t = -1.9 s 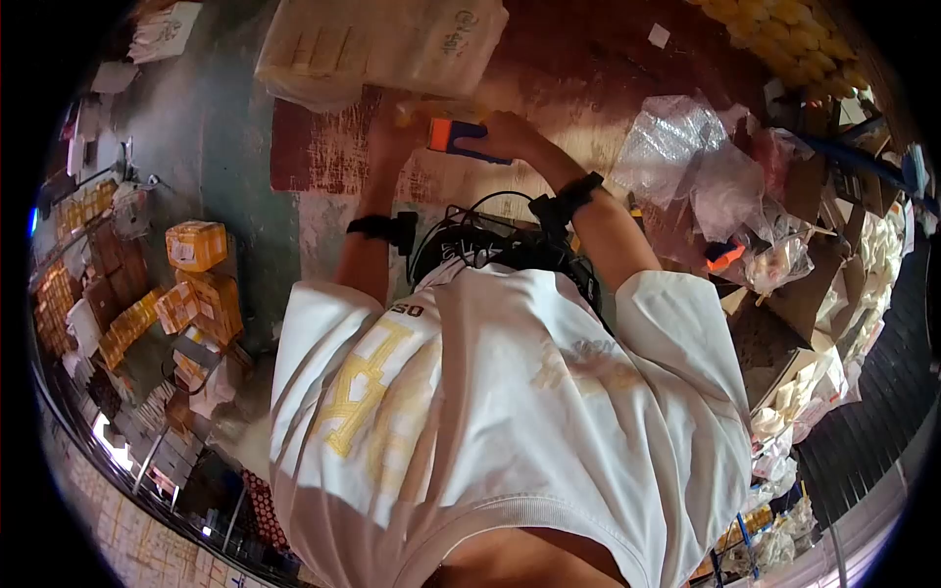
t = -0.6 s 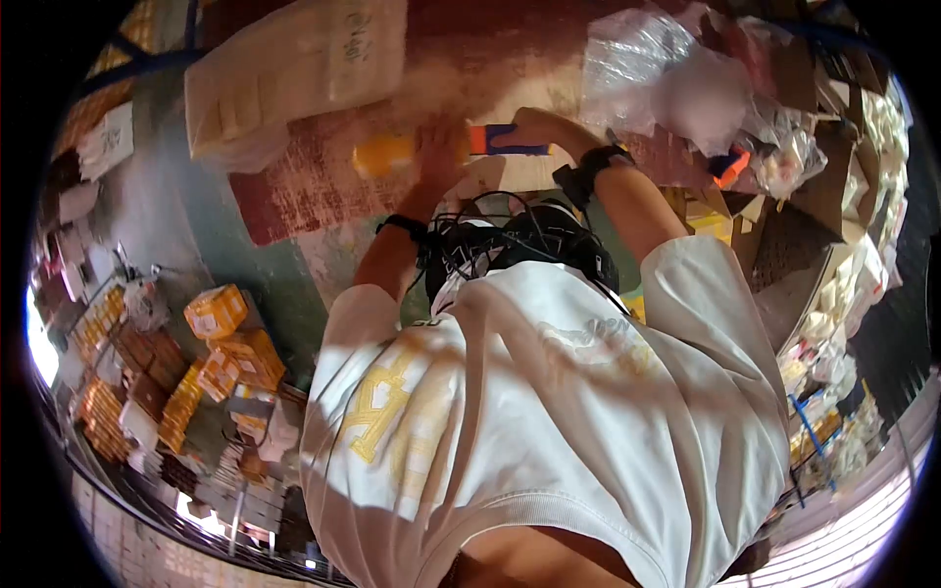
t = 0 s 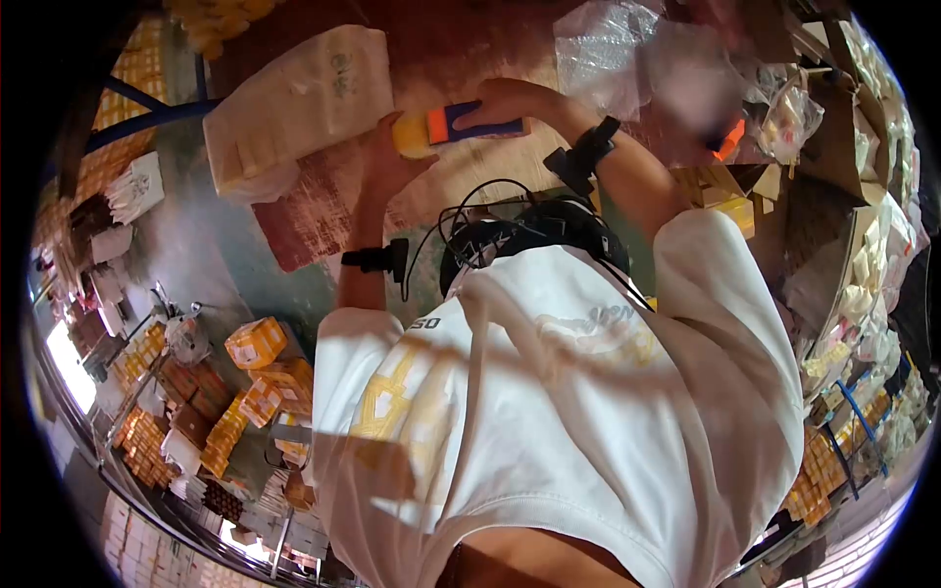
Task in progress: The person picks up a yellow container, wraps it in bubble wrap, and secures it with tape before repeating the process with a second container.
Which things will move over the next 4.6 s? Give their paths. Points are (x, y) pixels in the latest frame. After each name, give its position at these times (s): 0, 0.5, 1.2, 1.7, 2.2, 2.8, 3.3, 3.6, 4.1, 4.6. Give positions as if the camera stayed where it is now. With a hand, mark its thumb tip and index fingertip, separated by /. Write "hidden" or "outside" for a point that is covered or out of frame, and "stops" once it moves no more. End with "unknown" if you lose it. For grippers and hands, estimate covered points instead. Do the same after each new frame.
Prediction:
orange and blue tape dispenser: (462, 122) (426, 152) (357, 184) (399, 169) (457, 142) (477, 126) (438, 132) (451, 138) (470, 126) (532, 102)
yellow tape-covered container: (416, 134) (379, 156) (326, 188) (372, 180) (393, 167) (401, 155) (401, 143) (404, 145) (437, 134) (403, 158)
left hand: (435, 155)/(401, 107) (395, 169)/(367, 125) (319, 177)/(316, 176) (372, 174)/(357, 183) (406, 162)/(394, 139) (450, 157)/(435, 114) (414, 147)/(385, 120) (415, 133)/(379, 117) (450, 126)/(412, 110) (380, 163)/(354, 151)
right hand: (457, 128)/(477, 114) (424, 163)/(448, 155) (353, 197)/(356, 165) (387, 180)/(392, 152) (451, 145)/(463, 124) (476, 130)/(504, 126) (436, 138)/(455, 122) (447, 148)/(469, 132) (458, 134)/(490, 133) (520, 117)/(527, 118)

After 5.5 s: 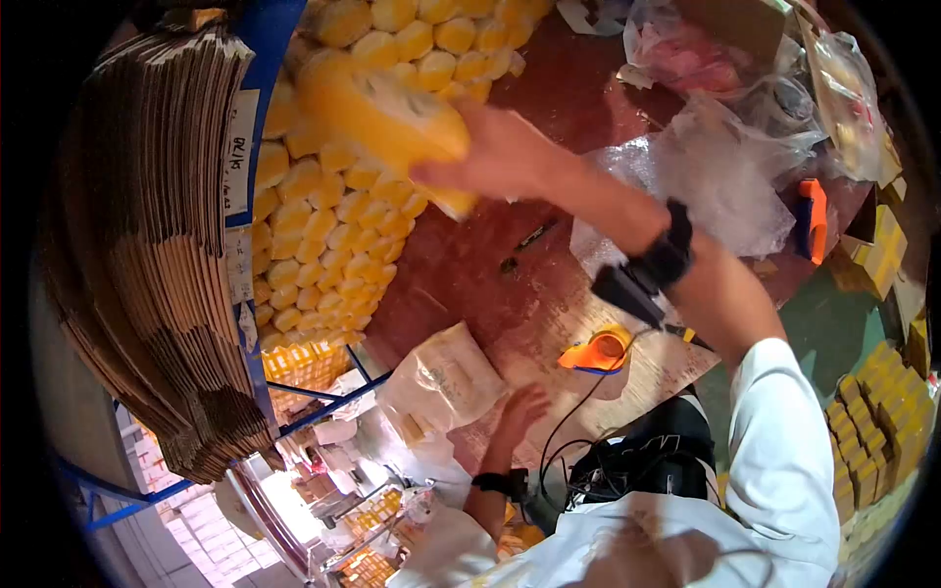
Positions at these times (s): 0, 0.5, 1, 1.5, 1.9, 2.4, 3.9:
clear bubble wrap sheet: (617, 213) (617, 213) (617, 213) (617, 213) (617, 213) (617, 213) (612, 249)

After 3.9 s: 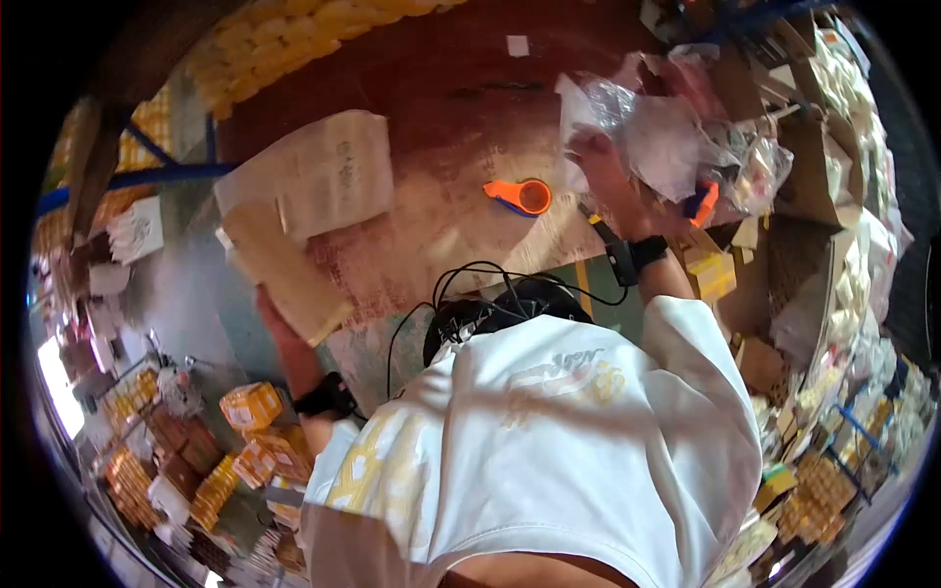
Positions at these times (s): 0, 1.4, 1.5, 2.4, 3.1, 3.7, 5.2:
pale yellow cylindrical container: (285, 270) (385, 337) (384, 337) (372, 309) (382, 281) (410, 287) (441, 293)
clear bubble wrap sheet: (594, 125) (381, 245) (380, 246) (368, 207) (387, 171) (419, 228) (453, 247)
left hand: (256, 289)/(283, 256) (404, 360)/(359, 303) (404, 360)/(363, 304) (370, 326)/(345, 295) (369, 292)/(372, 257) (390, 271)/(393, 241) (439, 304)/(426, 271)
right hand: (576, 139)/(576, 134) (399, 264)/(392, 251) (411, 267)/(399, 254) (391, 233)/(374, 217) (388, 211)/(372, 211) (404, 278)/(392, 255) (447, 256)/(451, 265)

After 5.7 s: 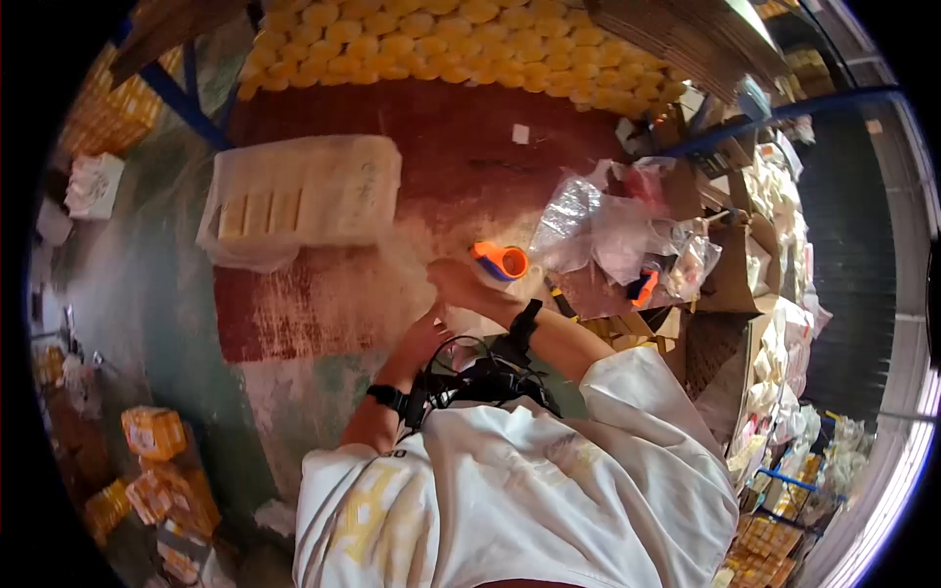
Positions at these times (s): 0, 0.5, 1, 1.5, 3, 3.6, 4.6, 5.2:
orange and blue tape dispenser: (500, 260) (500, 260) (500, 260) (500, 260) (490, 258) (433, 265) (431, 264) (440, 273)
pale yellow cylindrical container: (438, 301) (423, 324) (432, 319) (424, 297) (416, 286) (409, 301) (398, 296) (406, 288)
clear bubble wrap sheet: (416, 266) (421, 302) (432, 314) (424, 297) (416, 276) (409, 301) (395, 300) (406, 288)
left hand: (451, 329)/(451, 309) (406, 313)/(408, 301) (400, 317)/(402, 313) (402, 314)/(391, 300) (431, 291)/(418, 263) (433, 296)/(416, 279) (425, 291)/(390, 264) (422, 299)/(401, 268)
right hand: (433, 283)/(435, 279) (436, 305)/(429, 300) (452, 315)/(454, 304) (435, 303)/(450, 273) (486, 268)/(501, 265) (418, 265)/(450, 266) (421, 264)/(447, 267) (429, 273)/(454, 285)

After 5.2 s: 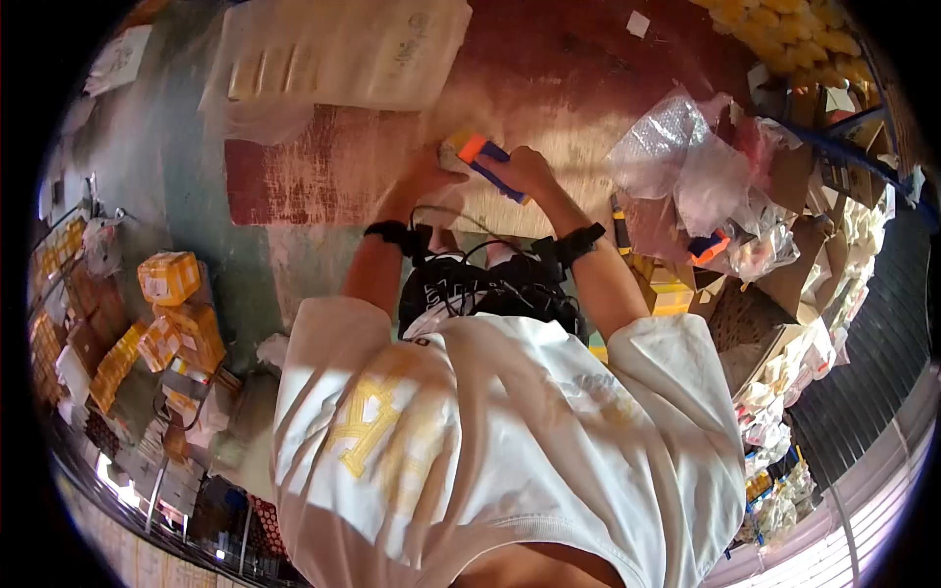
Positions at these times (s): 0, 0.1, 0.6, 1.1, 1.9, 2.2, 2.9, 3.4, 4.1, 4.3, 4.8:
orange and blue tape dispenser: (488, 163) (484, 160) (484, 166) (488, 169) (487, 171) (491, 173) (507, 200) (516, 193) (540, 194) (495, 187) (482, 193)
pale yellow cylindrical container: (445, 165) (437, 169) (433, 184) (430, 177) (429, 169) (433, 162) (481, 161) (490, 172) (492, 146) (483, 158) (486, 159)
clear bubble wrap sheet: (445, 165) (437, 169) (425, 189) (423, 182) (424, 173) (429, 166) (481, 161) (490, 172) (492, 146) (483, 158) (486, 159)
left hand: (461, 183)/(445, 140) (464, 181)/(444, 134) (473, 183)/(440, 140) (464, 178)/(443, 136) (466, 167)/(456, 121) (463, 171)/(457, 121) (491, 182)/(467, 153) (494, 188)/(471, 158) (481, 180)/(474, 160) (472, 196)/(470, 189) (470, 191)/(452, 162)
right hand: (474, 163)/(503, 180) (472, 160)/(501, 177) (471, 163)/(499, 182) (477, 168)/(502, 192) (477, 169)/(499, 192) (476, 174)/(502, 195) (495, 191)/(504, 212) (495, 187)/(494, 201) (539, 193)/(530, 209) (488, 179)/(502, 210) (474, 182)/(489, 210)

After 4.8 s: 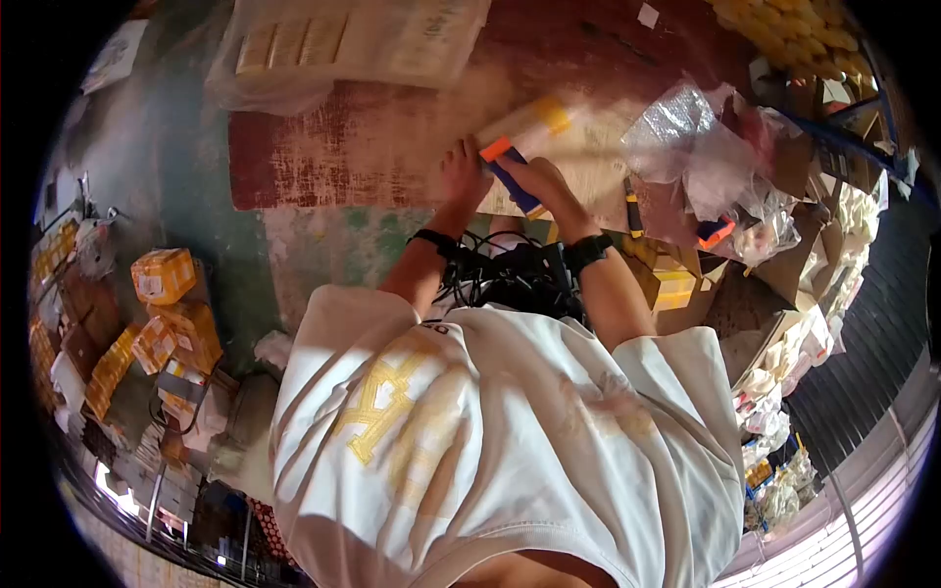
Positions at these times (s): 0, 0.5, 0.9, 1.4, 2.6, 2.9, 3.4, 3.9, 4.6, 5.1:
orange and blue tape dispenser: (507, 169) (496, 155) (498, 156) (497, 154) (502, 160) (496, 157) (499, 162) (499, 164) (539, 142) (648, 176)
pale yellow cylindrical container: (506, 138) (498, 124) (500, 115) (500, 115) (483, 116) (480, 112) (463, 113) (467, 109) (485, 135) (506, 159)
clear bubble wrap sheet: (506, 138) (498, 124) (500, 115) (500, 115) (483, 116) (480, 112) (463, 113) (467, 109) (485, 135) (502, 173)
left hand: (489, 171)/(472, 141) (486, 175)/(458, 123) (487, 165)/(455, 126) (490, 172)/(455, 129) (479, 173)/(442, 124) (476, 166)/(443, 121) (462, 168)/(435, 123) (469, 157)/(434, 113) (493, 146)/(478, 142) (525, 167)/(519, 144)
right hand: (499, 158)/(512, 187) (489, 149)/(511, 169) (488, 150)/(515, 169) (486, 154)/(516, 172) (489, 164)/(520, 176) (488, 158)/(518, 170) (488, 165)/(518, 170) (488, 167)/(516, 173) (531, 159)/(539, 162) (583, 187)/(583, 171)

